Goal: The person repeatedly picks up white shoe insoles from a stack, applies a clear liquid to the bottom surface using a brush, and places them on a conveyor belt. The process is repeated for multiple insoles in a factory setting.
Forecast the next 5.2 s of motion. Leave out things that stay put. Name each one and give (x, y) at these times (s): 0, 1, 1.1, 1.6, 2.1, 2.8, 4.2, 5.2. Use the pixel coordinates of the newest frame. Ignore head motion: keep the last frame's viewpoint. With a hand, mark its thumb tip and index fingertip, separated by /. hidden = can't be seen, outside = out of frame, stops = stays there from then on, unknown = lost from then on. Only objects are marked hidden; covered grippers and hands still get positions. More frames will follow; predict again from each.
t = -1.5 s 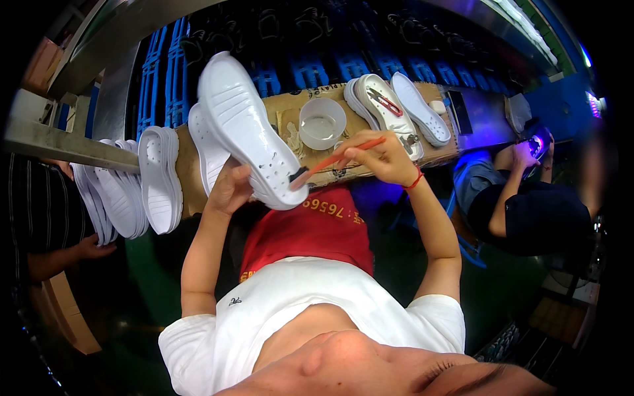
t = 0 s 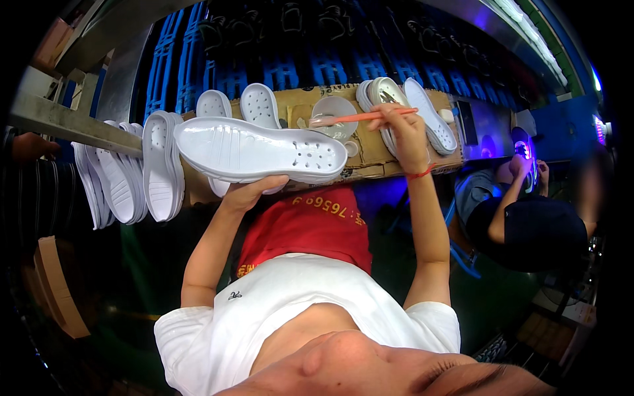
orange-handled brush: (363, 117) (270, 154) (252, 139) (372, 135) (285, 184) (405, 159) (365, 110) (357, 86)
white shoe sole: (260, 150) (249, 161) (242, 163) (244, 164) (248, 157) hidden hidden hidden
white shoe sole: (160, 164) (160, 164) (160, 164) (160, 164) (160, 164) (160, 164) (246, 140) (277, 158)
left hand: (283, 183)/(279, 149) (290, 177)/(268, 126) (286, 177)/(267, 134) (287, 180)/(263, 131) (273, 181)/(266, 125) outside (221, 166)/(254, 142) (247, 167)/(293, 166)
right hand: (383, 109)/(369, 111) (292, 153)/(277, 149) (282, 133)/(269, 130) (388, 137)/(379, 131) (311, 172)/(295, 173) (433, 167)/(420, 158) (384, 98)/(372, 102) (372, 85)/(366, 80)

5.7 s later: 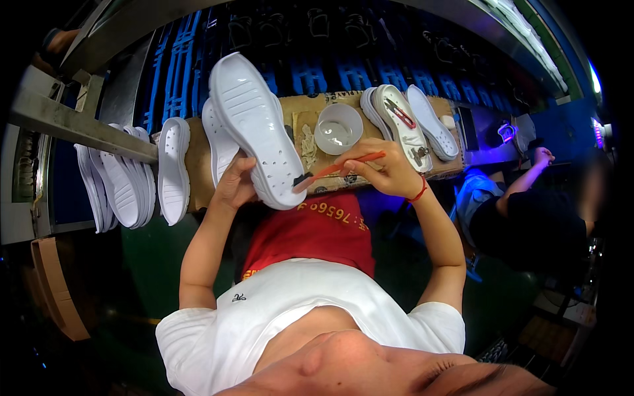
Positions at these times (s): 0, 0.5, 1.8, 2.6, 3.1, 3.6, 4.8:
orange-handled brush: (337, 167) (352, 141) (374, 116) (333, 159) (312, 179) (416, 161) (364, 124)
white shoe sole: (256, 131) (242, 167) (247, 157) (250, 172) (265, 171) hidden hidden
white shoe sole: (220, 147) (220, 147) (220, 147) (220, 147) (220, 147) (220, 147) (237, 140)
left hand: (256, 160)/(269, 133) (277, 172)/(258, 132) (269, 177)/(261, 148) (286, 173)/(266, 129) (290, 175)/(276, 118) outside (223, 167)/(246, 146)
right hand: (352, 159)/(344, 157) (365, 135)/(356, 134) (391, 110)/(380, 110) (351, 158)/(338, 159) (347, 167)/(330, 166) (448, 175)/(433, 163) (380, 113)/(372, 117)

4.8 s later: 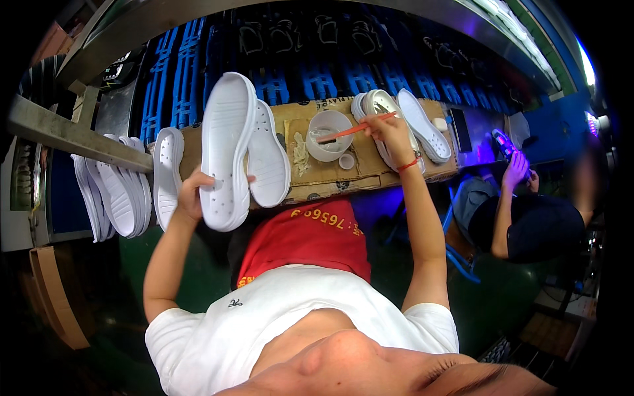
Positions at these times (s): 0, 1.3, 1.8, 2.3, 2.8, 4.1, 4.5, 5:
orange-handled brush: (355, 130) (334, 159) (317, 164) (331, 117) (279, 192) (312, 130) (345, 152) (298, 172)
white shoe sole: (227, 150) (270, 135) (236, 169) (233, 162) (237, 165) (243, 163) (237, 171) (225, 176)
left hand: (217, 176)/(238, 155) (253, 159)/(275, 144) (278, 185)/(256, 133) (271, 181)/(251, 139) (263, 178)/(243, 133) (271, 186)/(266, 154) (280, 181)/(259, 138) (260, 186)/(241, 136)
right hand: (371, 118)/(363, 123) (349, 160)/(341, 157) (339, 153)/(327, 157) (346, 117)/(338, 114) (307, 176)/(292, 179) (332, 127)/(322, 123) (358, 148)/(352, 147) (325, 161)/(308, 161)

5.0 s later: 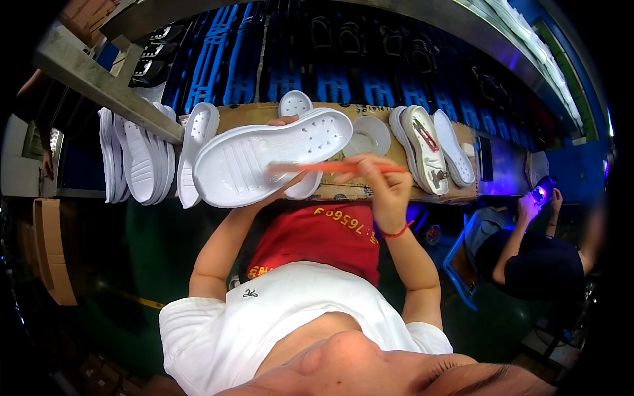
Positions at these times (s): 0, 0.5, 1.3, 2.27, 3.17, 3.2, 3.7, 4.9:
orange-handled brush: (337, 167) (457, 167) (401, 162) (390, 128) (368, 147) (365, 155) (382, 133) (375, 152)
white shoe sole: (269, 156) (325, 60) hidden hidden hidden hidden hidden hidden
white shoe sole: (195, 153) (195, 153) (195, 153) (289, 139) (329, 132) (329, 128) (292, 142) (296, 155)
left hand: (297, 175)/(285, 122) (337, 98)/(344, 38) (211, 125)/(226, 121) (254, 153)/(292, 150) (280, 150)/(316, 150) (282, 148)/(316, 145) (296, 170)/(293, 134) (314, 170)/(299, 122)
right hand: (366, 162)/(348, 159) (476, 189)/(463, 174) (427, 167)/(416, 163) (412, 120)/(399, 123) (385, 150)/(378, 146) (381, 157)/(374, 154) (395, 137)/(388, 132) (391, 152)/(381, 151)

